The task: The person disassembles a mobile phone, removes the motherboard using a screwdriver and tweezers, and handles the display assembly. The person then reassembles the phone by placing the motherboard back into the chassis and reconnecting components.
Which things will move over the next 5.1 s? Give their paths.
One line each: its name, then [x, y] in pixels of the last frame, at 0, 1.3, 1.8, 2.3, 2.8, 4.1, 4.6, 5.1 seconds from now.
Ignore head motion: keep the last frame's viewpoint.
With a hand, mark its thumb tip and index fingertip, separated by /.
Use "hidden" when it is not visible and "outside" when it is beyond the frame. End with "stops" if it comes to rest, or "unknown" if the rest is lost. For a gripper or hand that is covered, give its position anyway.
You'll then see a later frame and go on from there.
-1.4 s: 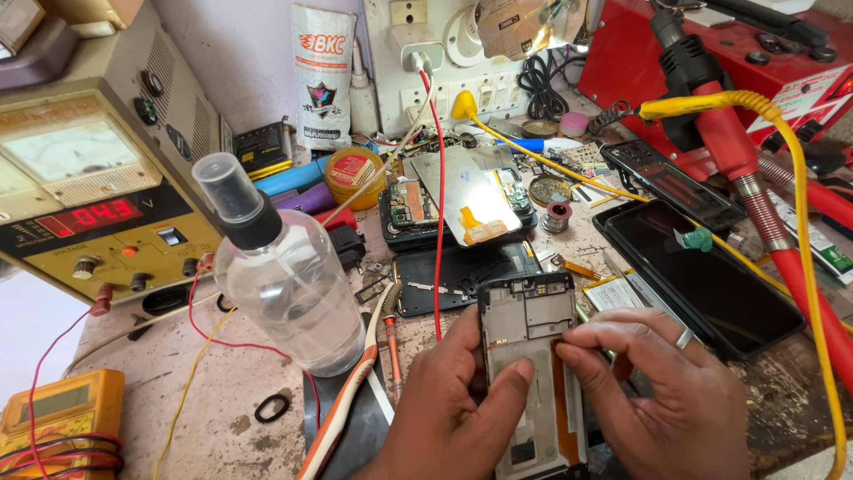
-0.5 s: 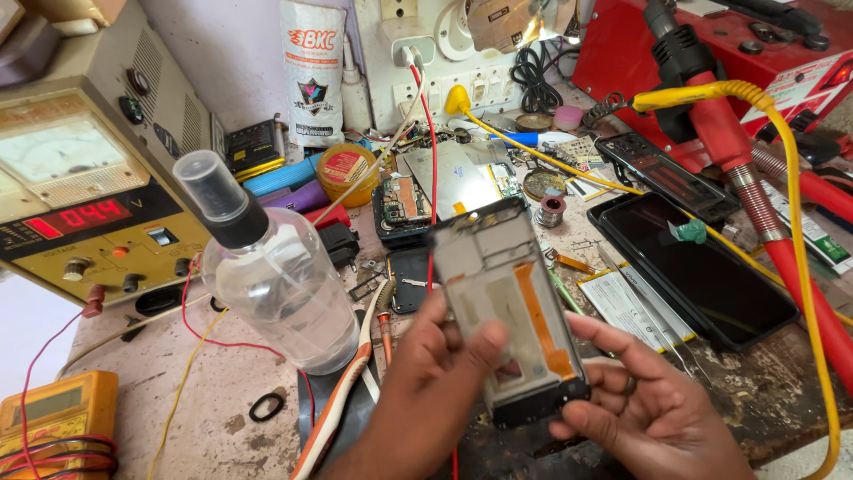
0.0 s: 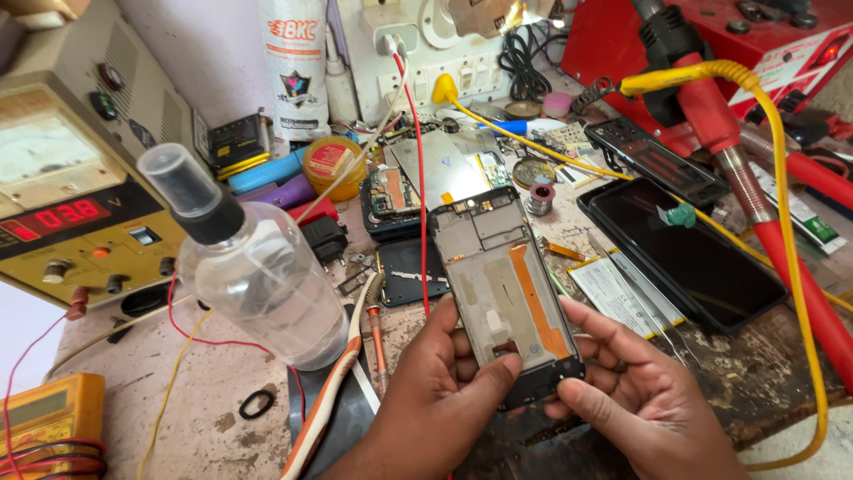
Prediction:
grey phone chassis with orange flex cable: [505, 297] [490, 323] [461, 306] [542, 359] [507, 363] [517, 380] [517, 380] [533, 380]
green phone motherboard: [557, 288] [557, 288] [530, 339] [611, 270] [572, 293] stops
left hand: [513, 362]/[501, 297] [480, 345]/[473, 310] [433, 308]/[451, 295] [487, 336]/[484, 362] [477, 352]/[465, 300] [444, 467]/[407, 425] [467, 449]/[407, 414] [536, 430]/[544, 401]
right hand: [569, 387]/[560, 307] [579, 368]/[572, 336] [531, 365]/[540, 326] [602, 311]/[614, 282] [549, 391]/[568, 343] [568, 429]/[557, 393] [532, 442]/[563, 354] [648, 328]/[664, 313]

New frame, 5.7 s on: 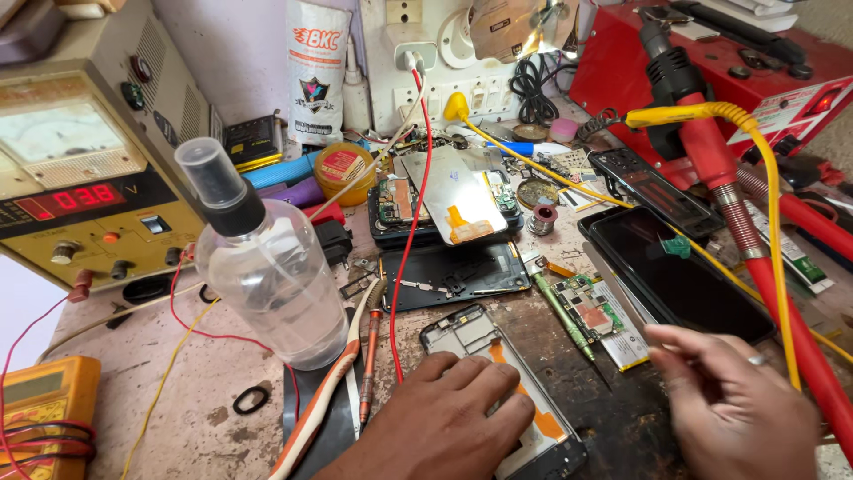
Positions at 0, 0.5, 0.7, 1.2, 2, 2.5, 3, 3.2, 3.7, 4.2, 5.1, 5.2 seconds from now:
grey phone chassis with orange flex cable: [503, 395] [476, 389] [473, 393] [480, 388] [479, 391] [478, 388] [476, 388] [477, 386] [477, 389] [474, 390] [460, 389] [459, 389]
green precision screwdriver: [566, 321] [557, 308] [576, 309] [628, 311] [601, 326] [598, 333] [605, 331] [606, 327] [615, 323] [621, 321] [595, 322] [592, 323]
metal tweezers: [622, 297] [599, 278] stops
left hand: [507, 435]/[512, 412] [554, 471]/[496, 368] [553, 470]/[492, 365] [543, 465]/[526, 386] [544, 467]/[523, 395] [545, 469]/[524, 391] [569, 413]/[548, 365] [565, 407]/[555, 366] [569, 410]/[562, 362] [568, 411]/[562, 360] [515, 339]/[531, 309] [504, 342]/[525, 303]
right hand: [658, 354]/[661, 329] [554, 333]/[569, 318] [557, 360]/[572, 349] [619, 334]/[686, 263] [573, 360]/[634, 285] [584, 360]/[630, 302] [582, 364]/[630, 302] [593, 356]/[640, 292] [598, 352]/[652, 283] [610, 347]/[669, 289] [581, 346]/[640, 288] [577, 347]/[633, 289]

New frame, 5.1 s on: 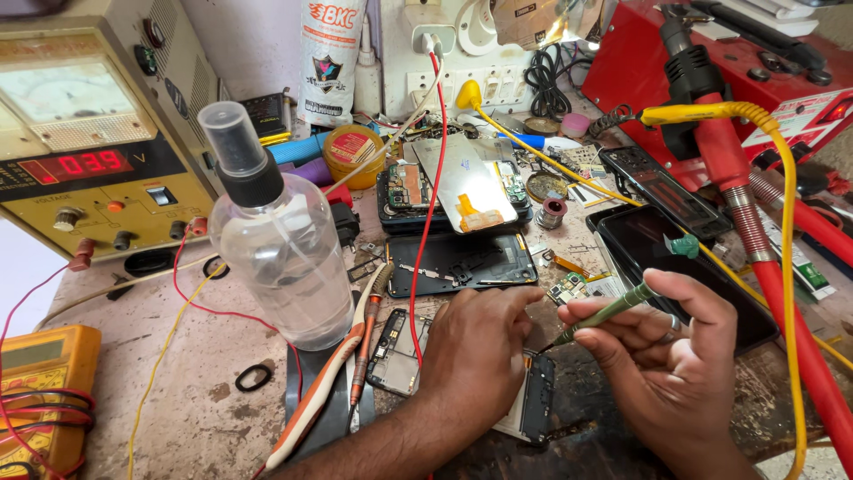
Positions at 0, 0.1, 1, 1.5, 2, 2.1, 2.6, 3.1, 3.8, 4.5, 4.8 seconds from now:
green precision screwdriver: [602, 313] [599, 314] [565, 318] [570, 314] [572, 314] [573, 307] [567, 323] [578, 310] [578, 312] [595, 306] [580, 290]
left hand: [521, 326]/[539, 298] [510, 329]/[533, 291] [508, 334]/[524, 323] [507, 358]/[529, 350] [510, 359]/[528, 347] [511, 362]/[529, 349] [512, 362]/[528, 353] [515, 360]/[535, 336] [529, 337]/[528, 329] [515, 322]/[519, 319] [498, 322]/[517, 308]
right hand: [588, 336]/[652, 280] [584, 338]/[645, 281] [552, 352]/[595, 283] [563, 348]/[594, 279] [562, 346]/[592, 278] [563, 338]/[601, 266] [561, 349]/[594, 283] [560, 342]/[615, 278] [555, 344]/[612, 281] [573, 330]/[634, 267] [563, 314]/[618, 250]

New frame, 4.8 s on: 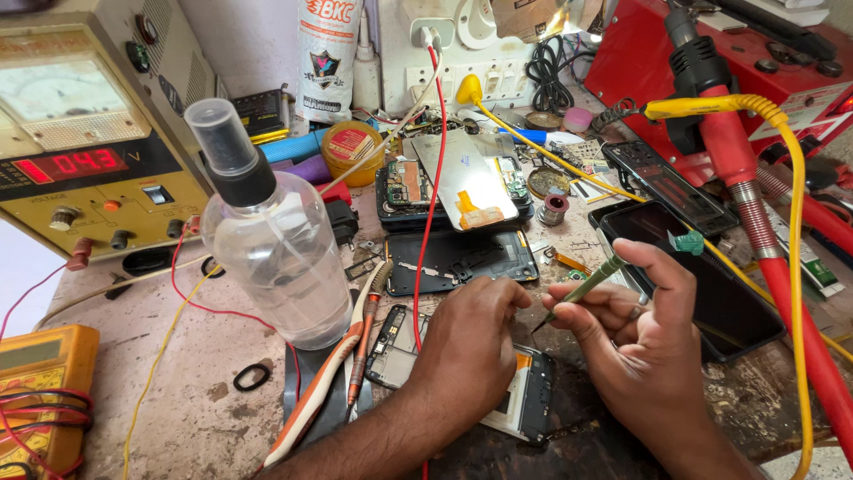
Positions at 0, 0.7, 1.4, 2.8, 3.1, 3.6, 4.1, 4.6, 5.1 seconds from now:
green precision screwdriver: [582, 289] [608, 285] [624, 294] [611, 301] [601, 304] [593, 313] [590, 314] [597, 315] [572, 317]
left hand: [498, 321]/[517, 307] [543, 343]/[530, 332] [550, 350]/[533, 342] [527, 346]/[537, 332] [529, 347]/[537, 334] [527, 345]/[534, 338] [523, 345]/[524, 333] stops
right hand: [565, 314]/[621, 249] [581, 311]/[653, 251] [596, 318]/[682, 260] [591, 332]/[653, 255] [582, 336]/[636, 263] [568, 347]/[621, 281] [580, 344]/[631, 285] [570, 350]/[623, 291] [569, 351]/[604, 293]

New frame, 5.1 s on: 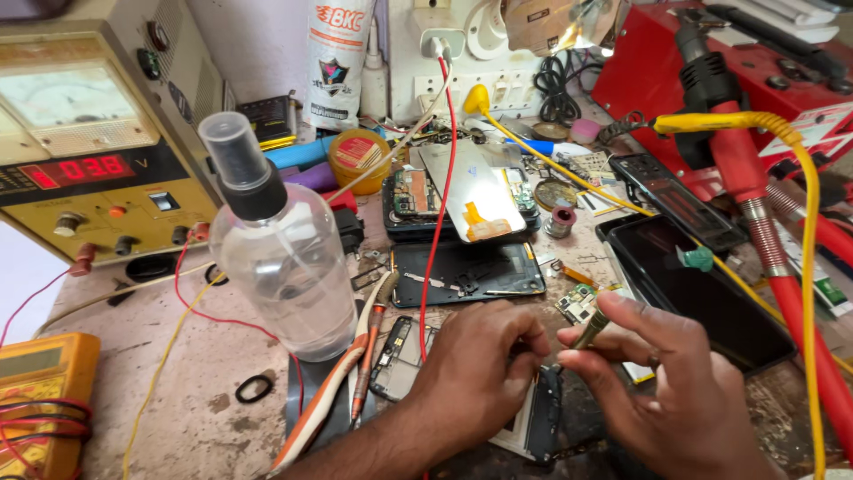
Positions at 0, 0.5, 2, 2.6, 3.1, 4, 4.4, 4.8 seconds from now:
grey phone chassis with orange flex cable: [467, 388] [469, 393] [487, 419] stops
green precision screwdriver: [588, 333] [586, 352] [606, 253] stops
phone display panel with silver back: [472, 191] [472, 191] [558, 269] [529, 290] [524, 291] [537, 278] [552, 275] [505, 237]
left hand: [539, 358]/[540, 347] [539, 360]/[538, 351] [534, 292]/[537, 293] [503, 279]/[541, 276] [500, 283]/[531, 289] [489, 271]/[538, 286] [512, 283]/[560, 283] [514, 268]/[496, 208]
right hand: [583, 366]/[619, 309] [577, 378]/[618, 314] [611, 351]/[606, 315] [551, 395]/[560, 352] [565, 410]/[582, 414] [578, 395]/[587, 314] [611, 379]/[612, 310] [619, 343]/[612, 318]

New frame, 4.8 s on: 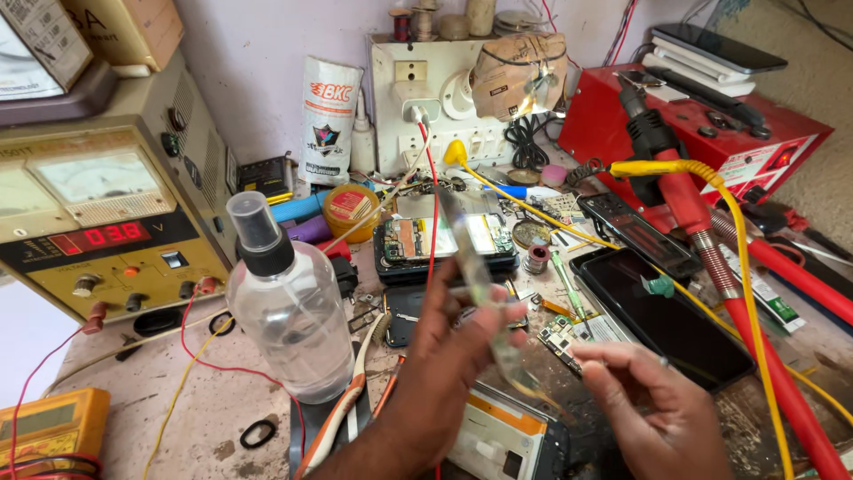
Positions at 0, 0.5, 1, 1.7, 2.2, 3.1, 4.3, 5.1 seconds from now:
grey phone chassis with orange flex cable: [482, 429] [583, 417] [601, 256] stops
phone display panel with silver back: [480, 283] [432, 276] [495, 313] [552, 359] [541, 345] [546, 348] [562, 352] [561, 352]
left hand: [487, 311]/[471, 258] [427, 290]/[441, 259] [502, 338]/[487, 283] [562, 436]/[537, 297] [562, 410]/[528, 280] [568, 431]/[548, 293] [562, 436]/[533, 295] [563, 432]/[532, 288]
right hand: [591, 374]/[583, 351] [607, 466]/[612, 416] [581, 353]/[609, 315] [562, 352]/[561, 283] [582, 322]/[566, 285] [606, 351]/[613, 297] [595, 395]/[601, 354] [585, 404]/[591, 359]

